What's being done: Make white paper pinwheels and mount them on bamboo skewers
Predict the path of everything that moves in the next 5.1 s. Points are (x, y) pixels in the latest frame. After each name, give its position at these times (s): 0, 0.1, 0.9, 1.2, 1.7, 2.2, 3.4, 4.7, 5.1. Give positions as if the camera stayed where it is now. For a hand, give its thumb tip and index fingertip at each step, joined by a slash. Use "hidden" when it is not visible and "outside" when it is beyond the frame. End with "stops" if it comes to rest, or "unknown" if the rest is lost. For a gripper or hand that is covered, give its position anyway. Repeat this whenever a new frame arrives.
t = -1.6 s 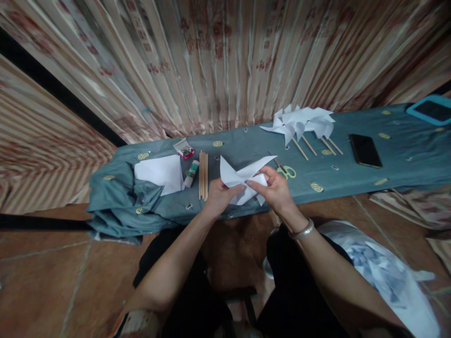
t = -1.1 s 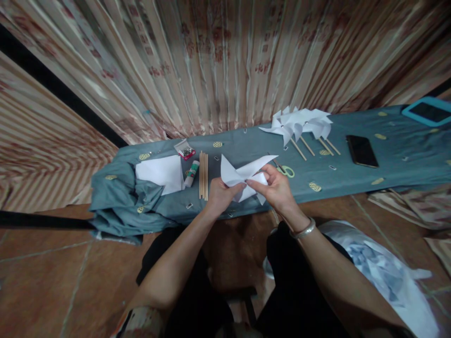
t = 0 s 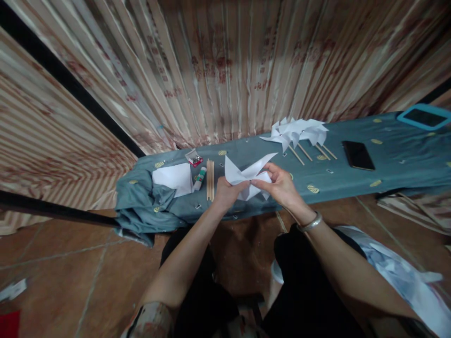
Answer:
white paper pinwheel: (249, 179) (250, 178) (246, 178) (246, 180) (255, 178) (260, 172) (247, 162) (242, 171) (247, 173)
left hand: (252, 182)/(246, 178) (252, 180)/(245, 176) (248, 179)/(241, 177) (249, 181)/(243, 182) (257, 181)/(252, 183) (260, 173)/(255, 175) (248, 162)/(244, 164) (242, 172)/(239, 173) (246, 175)/(244, 178)
right hand: (250, 182)/(255, 172) (250, 181)/(255, 170) (248, 179)/(252, 172) (248, 180)/(251, 174) (256, 179)/(258, 174) (263, 173)/(266, 166) (269, 175)/(266, 172) (245, 171)/(247, 170) (247, 175)/(248, 175)

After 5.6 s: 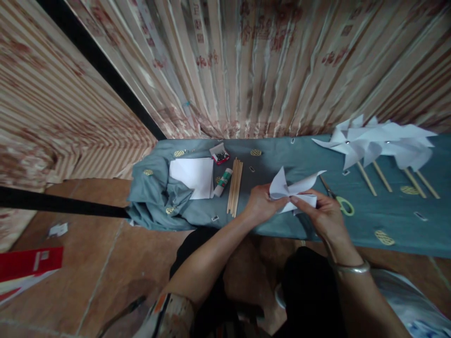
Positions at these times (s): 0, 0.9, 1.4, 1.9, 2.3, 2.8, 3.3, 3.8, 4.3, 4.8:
white paper pinwheel: (290, 194) (331, 206) (322, 212) (306, 217) (305, 212) (332, 222) (333, 220) (333, 219) (333, 220) (330, 219)
bamboo skewer: hidden hidden hidden (263, 185) (287, 200) (300, 204) (303, 207) stops
left hand: (289, 199)/(288, 200) (255, 191)/(259, 191) (241, 184)/(244, 176) (256, 193)/(262, 187) (281, 203)/(286, 201) (294, 208)/(297, 208) (297, 210)/(298, 210) (295, 210)/(296, 210) (289, 211)/(294, 207) (288, 212)/(295, 209)
right hand: (290, 199)/(291, 196) (332, 209)/(337, 206) (326, 217)/(326, 210) (310, 220)/(306, 215) (320, 219)/(312, 215) (338, 226)/(335, 212) (342, 223)/(333, 211) (341, 223)/(333, 211) (343, 224)/(330, 215) (335, 222)/(327, 215)

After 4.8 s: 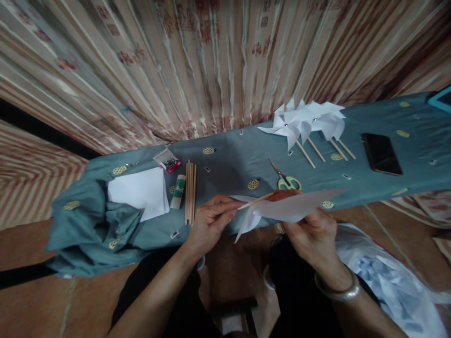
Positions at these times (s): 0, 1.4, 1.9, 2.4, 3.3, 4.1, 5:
white paper pinwheel: (273, 208) (267, 200) (259, 197) (229, 206) (225, 216) stops
bamboo skewer: (249, 204) (242, 206) (236, 209) (216, 256) (227, 262) (227, 260) (223, 259)
left hand: (238, 211)/(245, 205) (237, 211)/(245, 206) (234, 213)/(242, 207) (227, 233)/(226, 225) (230, 240)/(227, 236) (229, 240)/(231, 239) (224, 239)/(234, 245)
right hand: (279, 209)/(270, 205) (268, 203)/(265, 199) (259, 201)/(260, 192) (228, 213)/(234, 204) (229, 212)/(232, 207) (227, 216)/(232, 207) (225, 215)/(233, 209)

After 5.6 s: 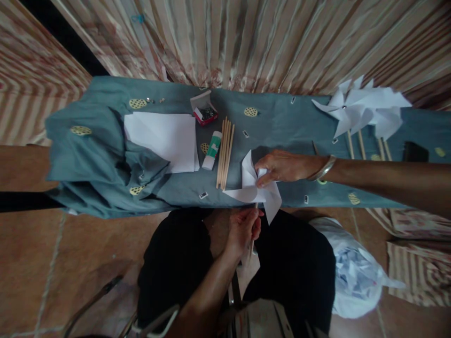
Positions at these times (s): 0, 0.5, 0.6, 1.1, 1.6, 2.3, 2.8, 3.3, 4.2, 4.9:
white paper pinwheel: (256, 186) (255, 186) (256, 186) (256, 186) (261, 184) (300, 167) (321, 109) (304, 113) (314, 109) (317, 118)
bamboo skewer: (254, 225) (254, 226) (254, 227) (255, 227) (258, 227) (291, 230) (306, 175) (291, 168) (295, 162) (297, 168)
left hand: (262, 207)/(263, 217) (261, 207)/(263, 216) (261, 207)/(263, 216) (262, 207)/(263, 215) (265, 209)/(265, 215) (309, 207)/(301, 210) (331, 150)/(316, 157) (307, 148)/(301, 155) (307, 169)/(294, 163) (307, 175)/(294, 169)
right hand: (256, 185)/(262, 184) (255, 185)/(264, 183) (255, 185)/(264, 183) (256, 186)/(265, 182) (261, 172)/(268, 177) (362, 176)/(338, 168) (340, 157)/(312, 160) (288, 198)/(279, 202) (295, 186)/(285, 193) (327, 155)/(320, 151)

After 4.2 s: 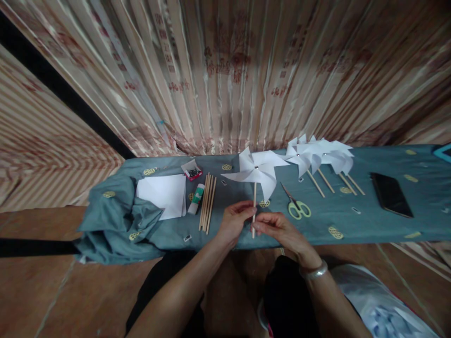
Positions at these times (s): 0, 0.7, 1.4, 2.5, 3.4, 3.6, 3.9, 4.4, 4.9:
white paper pinwheel: (256, 167) (262, 172) (265, 173) (265, 187) (260, 182) (258, 182) stops
bamboo skewer: (254, 204) (258, 208) (260, 212) (258, 233) (258, 220) stops
left hand: (260, 209)/(256, 205) (265, 214)/(259, 209) (267, 215)/(260, 210) (267, 240)/(259, 230) (265, 228)/(258, 221) (265, 225)/(258, 219) stops
right hand: (255, 224)/(255, 231) (275, 197)/(276, 193) (267, 200)/(267, 200) (293, 192)/(287, 188) (281, 195)/(283, 194) (277, 197)/(278, 198) (275, 199)/(274, 202) (268, 204)/(268, 208) (284, 196)/(282, 203)

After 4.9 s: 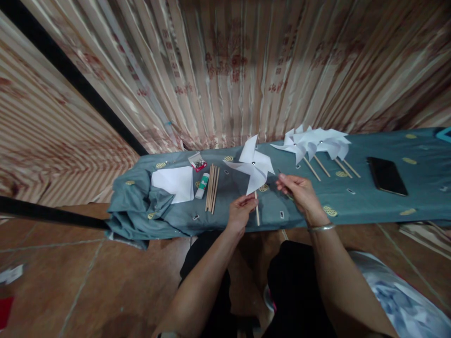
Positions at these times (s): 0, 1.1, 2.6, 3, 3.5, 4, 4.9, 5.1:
white paper pinwheel: (253, 163) (259, 166) (253, 163) (253, 163) (254, 162) (263, 166) (258, 165) (257, 164)
right hand: (277, 176)/(276, 184) (279, 172)/(281, 173) (264, 183)/(266, 186) (259, 185)/(262, 190) (279, 174)/(279, 182) (296, 166)/(293, 169) (286, 172)/(288, 173) (284, 173)/(287, 173)

